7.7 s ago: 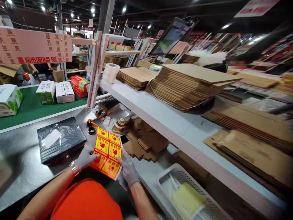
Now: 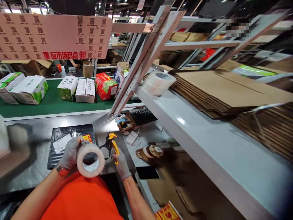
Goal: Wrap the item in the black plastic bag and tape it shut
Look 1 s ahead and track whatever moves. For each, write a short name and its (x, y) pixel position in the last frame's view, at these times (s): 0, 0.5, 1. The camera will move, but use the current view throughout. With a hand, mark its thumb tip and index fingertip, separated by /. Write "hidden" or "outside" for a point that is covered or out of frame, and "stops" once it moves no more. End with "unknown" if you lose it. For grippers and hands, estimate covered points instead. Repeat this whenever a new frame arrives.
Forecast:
clear tape roll: (90, 161) (83, 160) (76, 160)
yellow and black tape cutter: (111, 147) (107, 153) (93, 161)
right hand: (111, 154)/(112, 151) (102, 159)/(101, 151) (82, 168)/(92, 156)

